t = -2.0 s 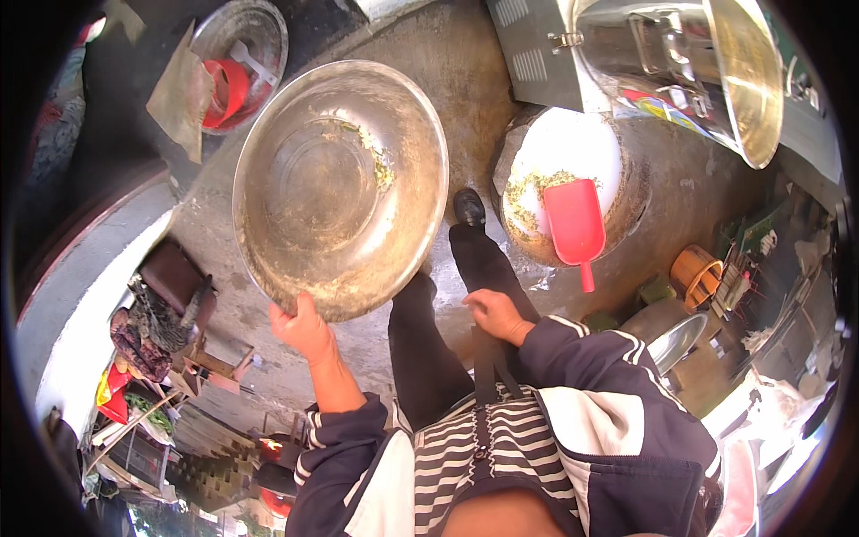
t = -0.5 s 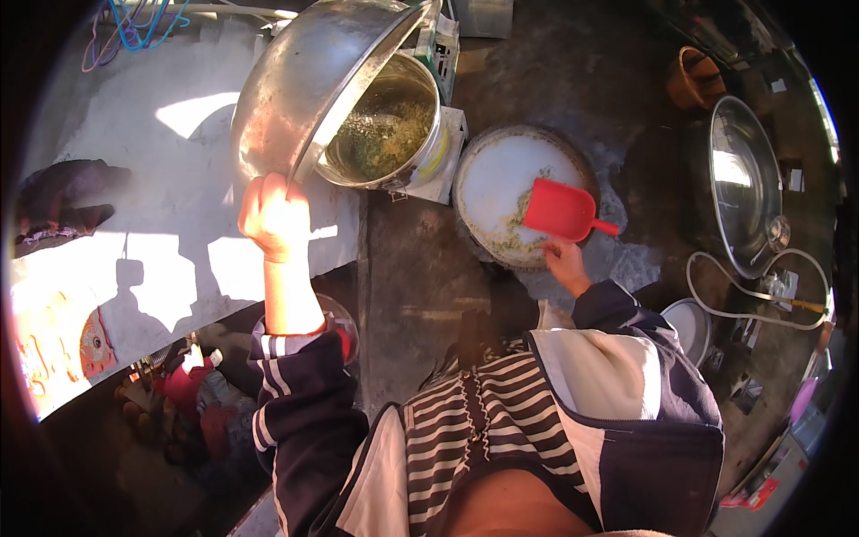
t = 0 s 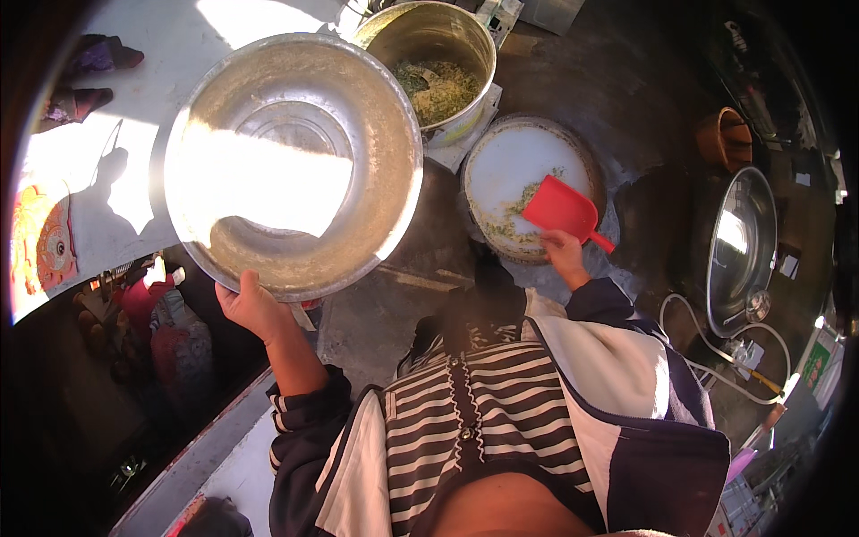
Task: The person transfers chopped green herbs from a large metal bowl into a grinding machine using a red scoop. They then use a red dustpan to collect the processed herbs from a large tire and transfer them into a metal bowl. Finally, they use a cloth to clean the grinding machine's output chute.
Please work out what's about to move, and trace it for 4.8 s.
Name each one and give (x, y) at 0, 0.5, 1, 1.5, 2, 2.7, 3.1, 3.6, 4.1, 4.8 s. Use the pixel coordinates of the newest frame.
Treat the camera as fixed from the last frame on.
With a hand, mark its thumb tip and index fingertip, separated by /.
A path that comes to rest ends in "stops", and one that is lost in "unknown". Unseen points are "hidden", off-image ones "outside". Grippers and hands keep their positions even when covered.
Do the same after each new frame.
large metal bowl: (295, 165) (403, 307) (407, 264) (394, 259) stops
stained beige cloth sheet: (287, 296) (287, 296) (287, 296) (287, 296) (287, 296) (288, 288) (240, 332) (281, 288) (468, 226) (529, 205)
left hand: (251, 271)/(232, 255) (402, 347)/(394, 341) (411, 299)/(405, 296) (410, 309)/(406, 311) (358, 347)/(357, 351) (297, 290)/(287, 289) (233, 358)/(219, 363) (337, 372)/(319, 352) (442, 336)/(454, 315) (492, 197)/(507, 179)
right hand: (544, 241)/(541, 234) (541, 265)/(536, 261) (562, 292)/(558, 289) (563, 300)/(558, 295) (543, 292)/(535, 288) (493, 348)/(493, 341) (486, 342)/(487, 336) (502, 310)/(498, 293) (549, 280)/(564, 248) (564, 219)/(565, 214)

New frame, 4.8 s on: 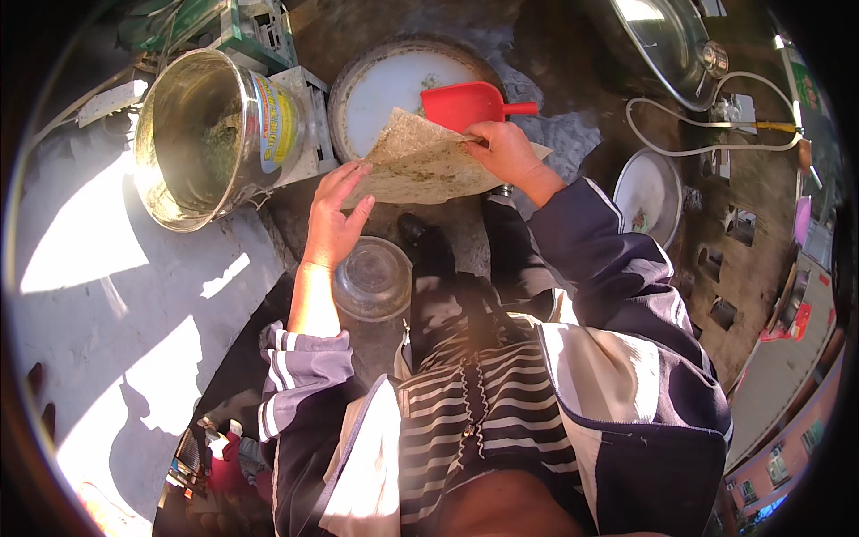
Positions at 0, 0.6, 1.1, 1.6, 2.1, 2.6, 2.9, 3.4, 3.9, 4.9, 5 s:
stained beige cloth sheet: (423, 161) (379, 98) (364, 131) (396, 126) (366, 155) (380, 167) stops
left hand: (370, 199)/(367, 169) (340, 126)/(323, 109) (297, 170)/(277, 151) (383, 185)/(355, 172) (387, 173)/(360, 157) (385, 178)/(377, 174) (383, 184)/(378, 175) (380, 180)/(373, 175) (389, 182)/(378, 182) (383, 181)/(375, 176) (383, 181)/(375, 175)
right hand: (467, 145)/(465, 139) (474, 84)/(463, 72) (457, 63)/(455, 60) (400, 57)/(401, 50) (386, 157)/(379, 154) (403, 159)/(387, 161) (372, 126)/(363, 124) (344, 112)/(319, 108) (349, 101)/(321, 110) (379, 108)/(358, 107) (376, 108)/(351, 105)

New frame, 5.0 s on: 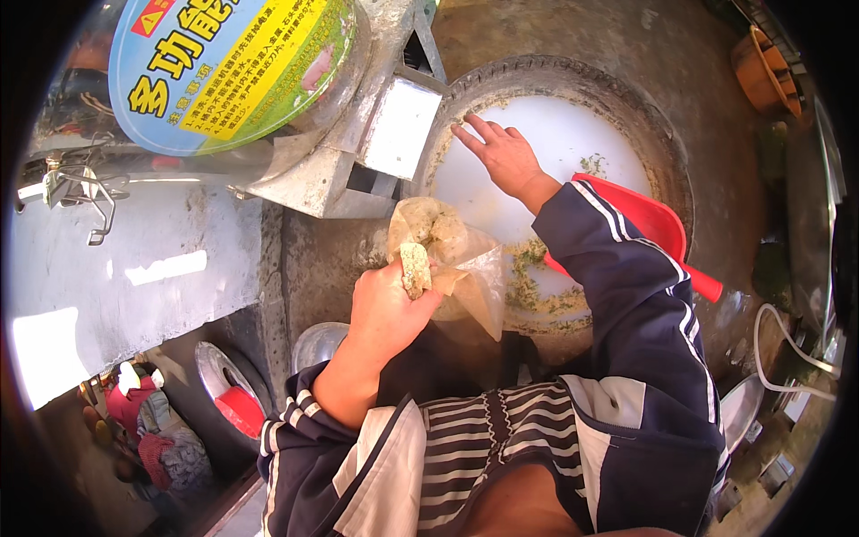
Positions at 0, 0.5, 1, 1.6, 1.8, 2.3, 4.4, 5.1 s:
stained beige cloth sheet: (446, 255) (456, 243) (445, 250) (431, 232) (433, 218) (440, 164) (442, 177) (444, 156)
metal chute flap: (400, 128) (392, 127) (411, 124) (383, 110) (383, 110) (383, 110) hidden hidden
left hand: (438, 287)/(429, 266) (442, 270)/(434, 252) (430, 278)/(422, 260) (414, 238)/(405, 222) (404, 206)/(396, 188) (388, 217)/(380, 198) (389, 210)/(375, 182) (379, 219)/(372, 181)
right hand: (490, 153)/(457, 126) (453, 165)/(426, 126) (422, 143)/(419, 131) (445, 168)/(405, 109) (439, 213)/(405, 156) (460, 81)/(465, 67) (408, 153)/(378, 140) (391, 194)/(369, 185)

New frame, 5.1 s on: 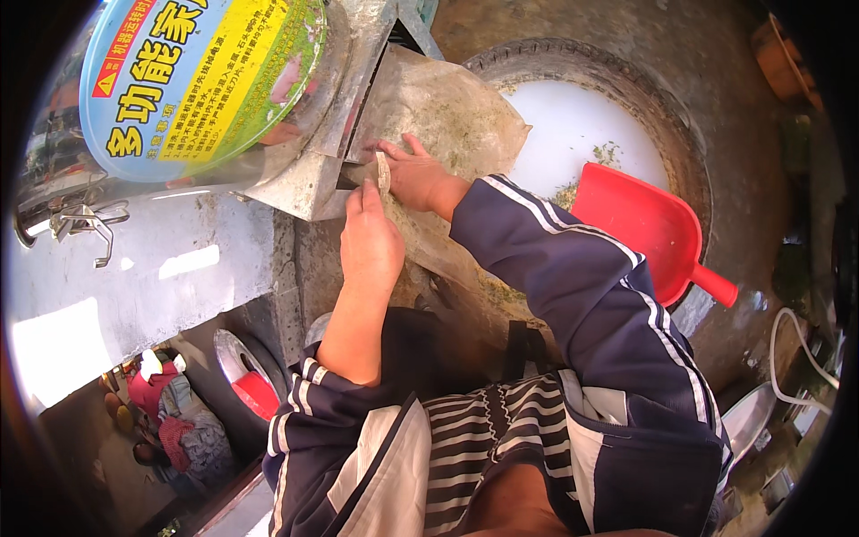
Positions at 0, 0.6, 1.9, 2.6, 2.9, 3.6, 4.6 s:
stained beige cloth sheet: (443, 148) (431, 175) (423, 160) (430, 153) (428, 152) (432, 178) (433, 175)
left hand: (377, 215)/(369, 177) (343, 209)/(345, 174) (327, 204)/(318, 197) (339, 202)/(333, 167) (342, 203)/(334, 171) (336, 199)/(328, 165) (335, 201)/(325, 170)
right hand: (394, 186)/(372, 178) (441, 97)/(437, 69) (416, 206)/(376, 186) (363, 208)/(328, 187) (364, 204)/(330, 187) (383, 138)/(351, 126) (421, 173)/(391, 147)

